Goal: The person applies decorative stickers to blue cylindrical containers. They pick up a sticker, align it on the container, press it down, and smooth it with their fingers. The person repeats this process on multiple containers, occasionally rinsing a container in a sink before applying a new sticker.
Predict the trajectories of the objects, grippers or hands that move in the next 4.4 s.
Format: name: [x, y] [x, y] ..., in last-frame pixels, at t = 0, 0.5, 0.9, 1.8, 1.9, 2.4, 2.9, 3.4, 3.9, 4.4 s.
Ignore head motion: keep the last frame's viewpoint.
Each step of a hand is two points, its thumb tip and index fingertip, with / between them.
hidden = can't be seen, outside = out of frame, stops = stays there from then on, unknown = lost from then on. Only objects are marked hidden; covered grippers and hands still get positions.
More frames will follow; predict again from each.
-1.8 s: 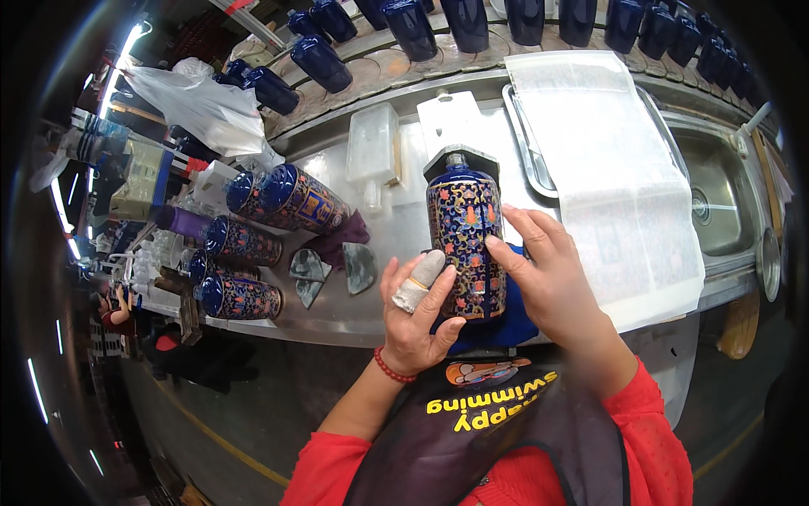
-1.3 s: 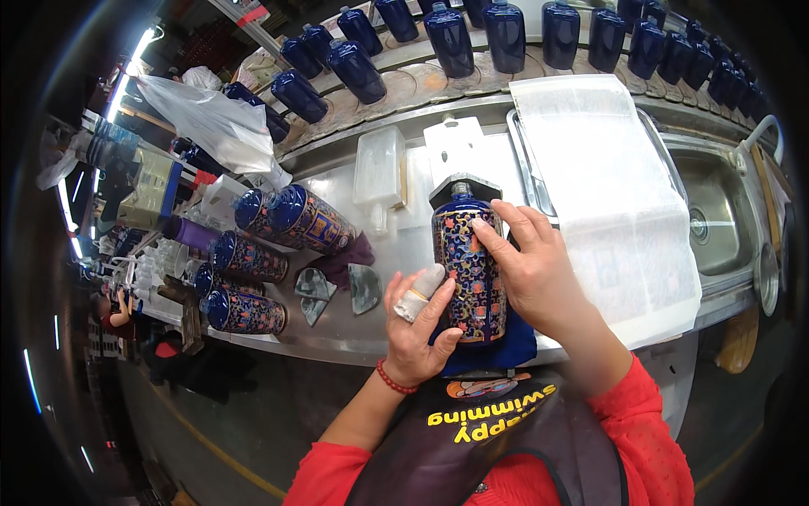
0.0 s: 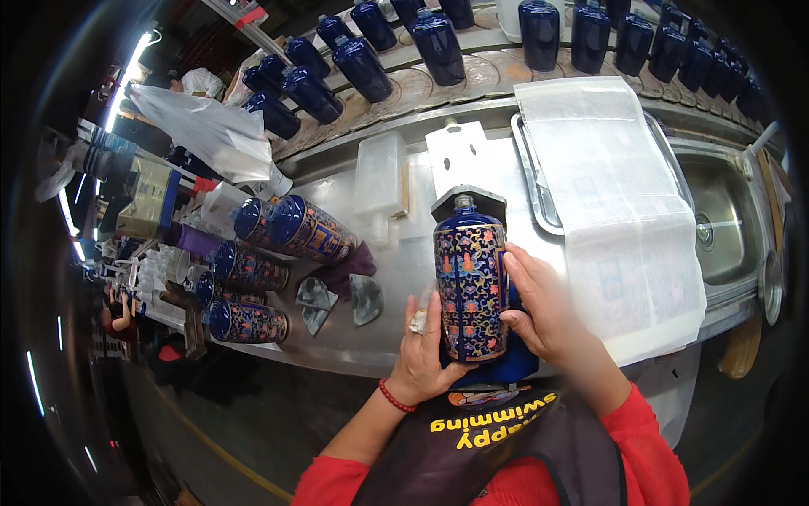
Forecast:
black scraper with blade: hidden hidden [583, 236] [495, 186] [494, 187] [501, 201] [511, 208] [526, 212] [521, 217] [511, 212]
left hand: [477, 360]/[431, 290] [445, 250]/[451, 217] [453, 250]/[462, 223] [438, 257]/[439, 235] [439, 258]/[438, 235] [444, 260]/[448, 236] [444, 261]/[452, 238] [438, 254]/[446, 230] [437, 253]/[442, 234] [449, 256]/[454, 230]
right hand: [502, 314]/[508, 257] [559, 285]/[560, 253] [560, 243]/[565, 223] [475, 199]/[475, 183] [474, 201]/[474, 186] [485, 215]/[487, 192] [497, 224]/[501, 203] [508, 206]/[515, 193] [504, 208]/[513, 201] [497, 201]/[505, 191]

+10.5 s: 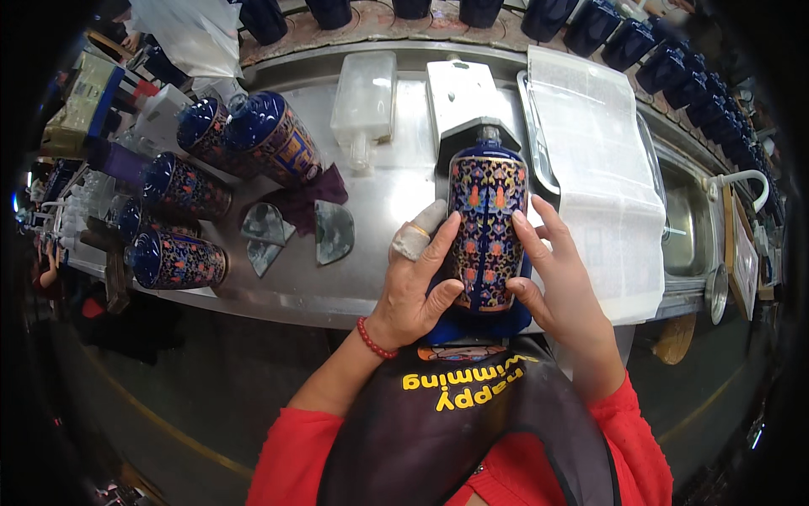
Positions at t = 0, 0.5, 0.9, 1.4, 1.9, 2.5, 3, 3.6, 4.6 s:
left hand: [468, 287]/[455, 214] [475, 299]/[456, 211] [477, 304]/[452, 210] [479, 332]/[465, 266] [484, 344]/[479, 284] [477, 349]/[463, 283] [476, 306]/[459, 285] [468, 298]/[460, 291] [453, 301]/[455, 290]
right hand: [506, 282]/[513, 214] [498, 290]/[515, 219] [501, 287]/[517, 217] [500, 287]/[517, 216] [501, 286]/[517, 216] [500, 286]/[517, 216] [505, 284]/[522, 214] [542, 295]/[539, 262] [506, 304]/[509, 283]

